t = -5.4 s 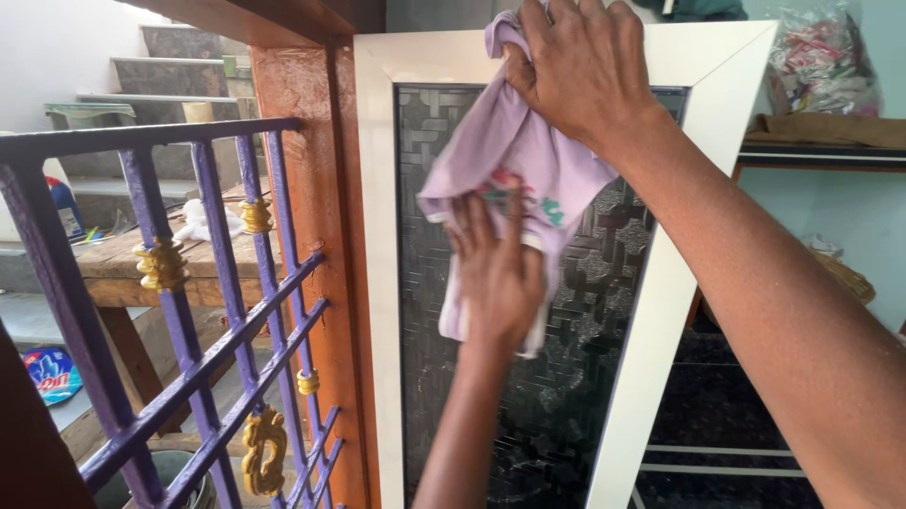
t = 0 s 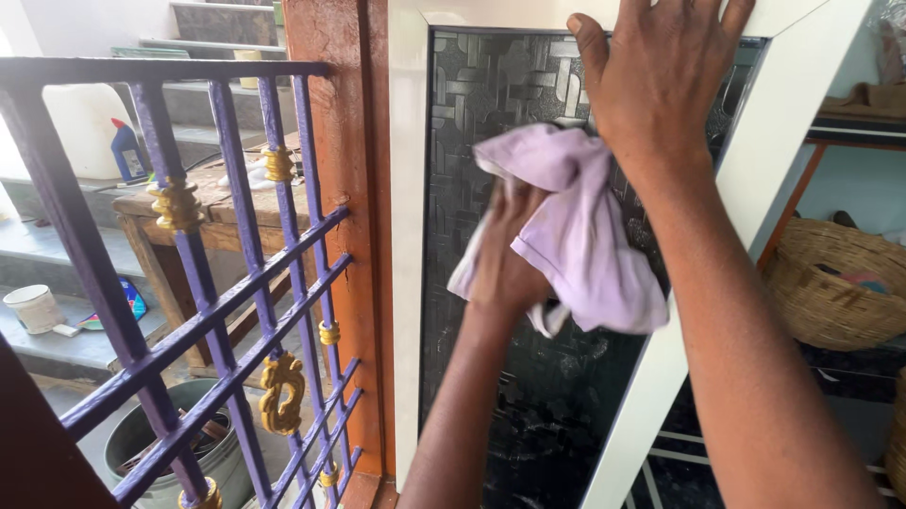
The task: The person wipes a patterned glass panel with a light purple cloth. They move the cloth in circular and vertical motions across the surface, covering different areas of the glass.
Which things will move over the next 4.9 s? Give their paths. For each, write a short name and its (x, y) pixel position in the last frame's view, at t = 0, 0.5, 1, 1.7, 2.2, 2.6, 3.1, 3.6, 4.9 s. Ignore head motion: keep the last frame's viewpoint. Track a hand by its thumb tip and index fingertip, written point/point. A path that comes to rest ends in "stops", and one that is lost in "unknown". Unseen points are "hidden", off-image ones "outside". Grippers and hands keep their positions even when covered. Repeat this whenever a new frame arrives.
light purple cloth: (569, 226) (624, 245) (612, 229) (624, 227) (631, 231) (509, 232) (554, 231) (582, 263) (577, 314)
left hand: (581, 232)/(563, 179) (652, 247)/(638, 191) (657, 247)/(638, 179) (674, 230)/(658, 176) (622, 227)/(603, 182) (588, 230)/(565, 190) (604, 244)/(587, 206) (624, 272)/(616, 233) (608, 325)/(608, 295)

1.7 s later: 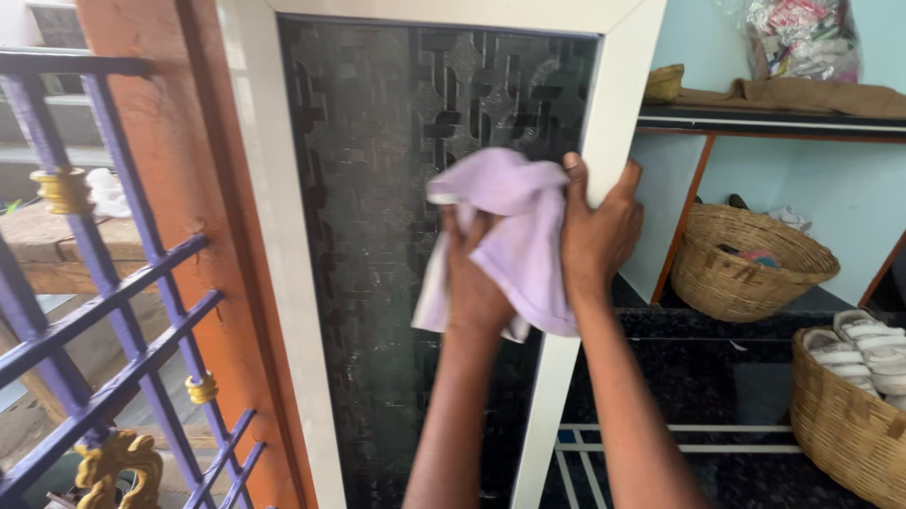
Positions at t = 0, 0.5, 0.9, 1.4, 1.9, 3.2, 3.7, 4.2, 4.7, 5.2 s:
light purple cloth: (507, 240) (517, 243) (385, 257) (437, 250) (474, 282) (478, 335) (495, 318) (509, 340) (502, 339) (503, 315)
left hand: (558, 239)/(535, 181) (507, 240)/(482, 192) (472, 246)/(444, 203) (493, 260)/(471, 219) (518, 287)/(506, 245) (512, 343)/(508, 311) (501, 315)/(502, 288) (513, 330)/(507, 281) (500, 337)/(497, 281) (518, 296)/(521, 254)
right hand: (565, 159)/(610, 173) (574, 158)/(610, 162) (567, 178)/(618, 170) (520, 224)/(607, 186) (566, 225)/(623, 205) (557, 255)/(597, 233) (514, 277)/(585, 235) (518, 288)/(584, 234) (510, 299)/(574, 231) (542, 265)/(584, 237)

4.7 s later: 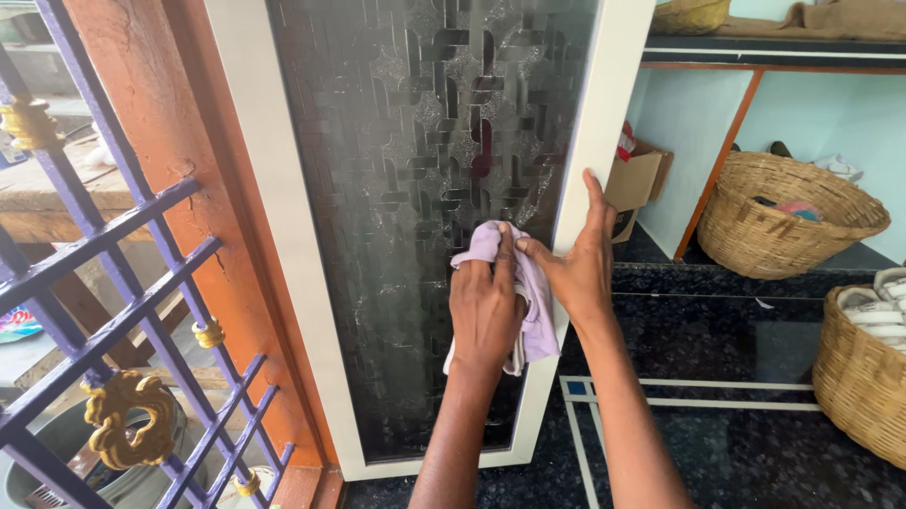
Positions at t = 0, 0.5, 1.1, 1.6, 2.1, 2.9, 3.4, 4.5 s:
light purple cloth: (505, 287) (506, 262) (470, 282) (401, 312) (381, 345) (357, 372) (354, 384) (360, 380)
left hand: (504, 285)/(502, 225) (523, 242)/(529, 196) (497, 274)/(488, 229) (421, 327)/(419, 280) (305, 314)/(271, 280) (307, 335)/(258, 332) (315, 330)/(276, 341) (320, 329)/(280, 340)
right hand: (516, 246)/(592, 171) (551, 208)/(601, 178) (524, 235)/(574, 202) (429, 323)/(428, 290) (365, 315)/(361, 301) (357, 323)/(346, 312) (364, 343)/(346, 324) (362, 334)/(346, 318)

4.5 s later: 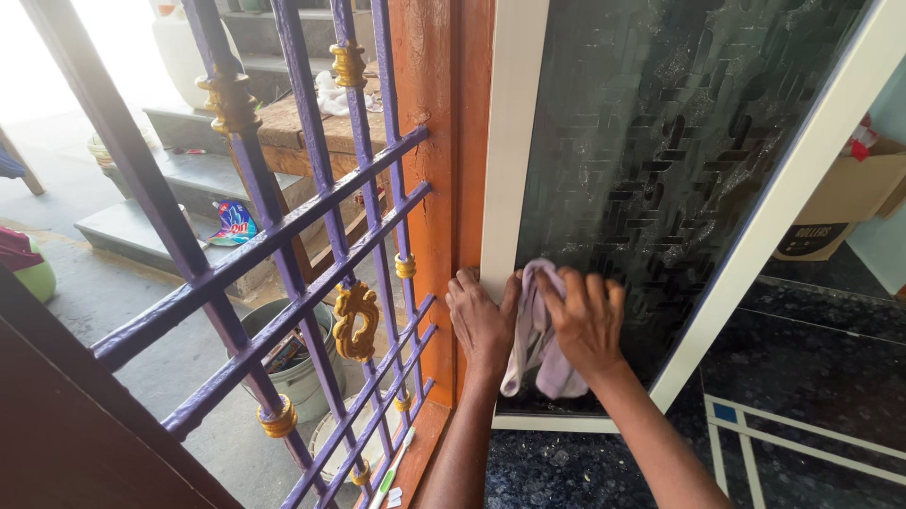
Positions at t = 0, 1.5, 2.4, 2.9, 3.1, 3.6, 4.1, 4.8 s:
light purple cloth: (545, 329) (570, 303) (586, 319) (616, 322) (620, 324) (649, 313) (649, 311) (676, 285)
left hand: (519, 274)/(478, 277) (570, 324)/(556, 279) (564, 323)/(552, 281) (591, 331)/(590, 289) (606, 338)/(611, 292) (647, 343)/(654, 297) (659, 324)/(677, 274) (634, 234)/(659, 192)
right hand: (553, 287)/(540, 269) (577, 275)/(569, 254) (615, 295)/(599, 263) (646, 297)/(647, 254) (637, 293)/(634, 257) (670, 300)/(673, 274) (697, 297)/(691, 247) (769, 294)/(736, 253)

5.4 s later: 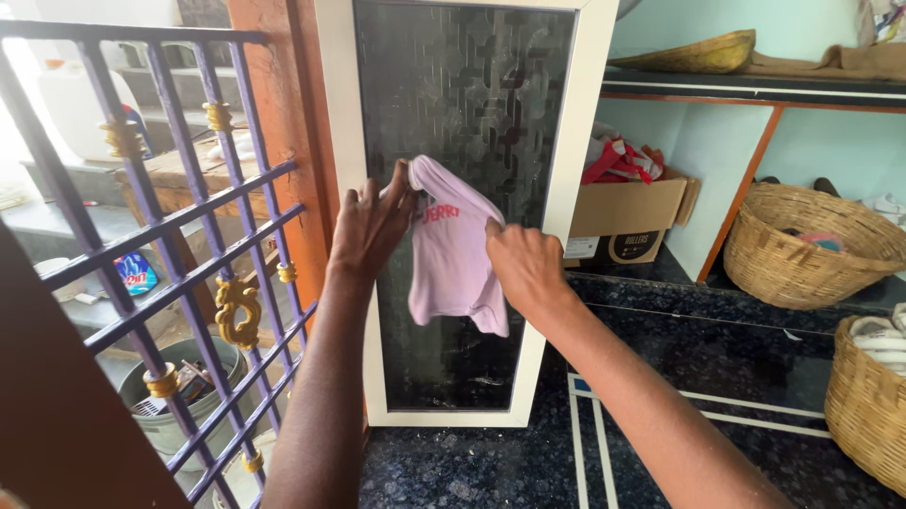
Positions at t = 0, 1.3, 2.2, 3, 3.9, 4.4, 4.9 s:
light purple cloth: (453, 252) (358, 136) (442, 122) (401, 44) (546, 22) (542, 20) (464, 18)
left hand: (392, 215)/(405, 183) (445, 83)/(416, 76) (438, 94)/(431, 65) (422, 76)/(389, 49) (541, 87)/(521, 45) (524, 107)/(511, 54) (455, 96)/(429, 42)
right hand: (509, 246)/(497, 215) (450, 11)/outside (471, 158)/(491, 127) outside outside outside outside

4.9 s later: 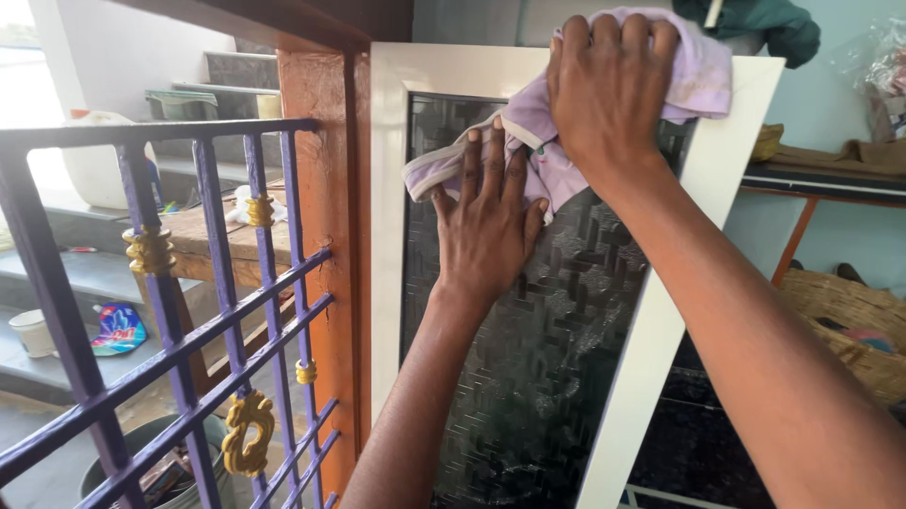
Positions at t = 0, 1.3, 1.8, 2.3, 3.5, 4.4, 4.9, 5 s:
light purple cloth: (559, 124) (427, 163) (488, 179) (527, 177) (458, 172) (453, 175) (446, 179) (443, 181)
left hand: (540, 202)/(516, 145) (417, 237)/(400, 199) (435, 231)/(442, 198) (458, 235)/(477, 194) (442, 229)/(442, 199) stops
right hand: (563, 44)/(583, 49) (399, 177)/(387, 134) (494, 189)/(504, 140) (562, 177)/(597, 127) (460, 153)/(453, 123) (475, 143)/(465, 105) (463, 142)/(461, 109) (461, 141)/(460, 109)

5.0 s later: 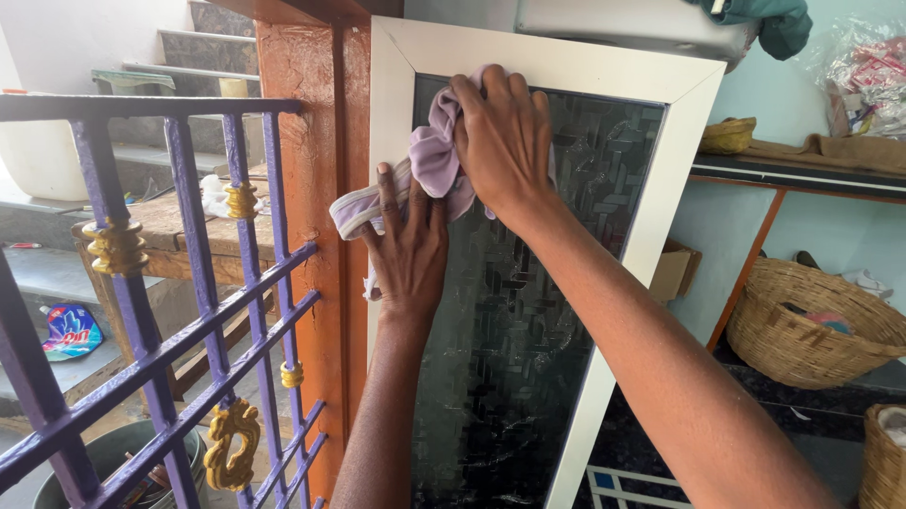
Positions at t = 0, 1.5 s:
light purple cloth: (439, 163) (527, 231)
left hand: (436, 219)/(435, 182) (437, 242)/(446, 201)
right hand: (460, 118)/(459, 80) (610, 175)/(622, 146)

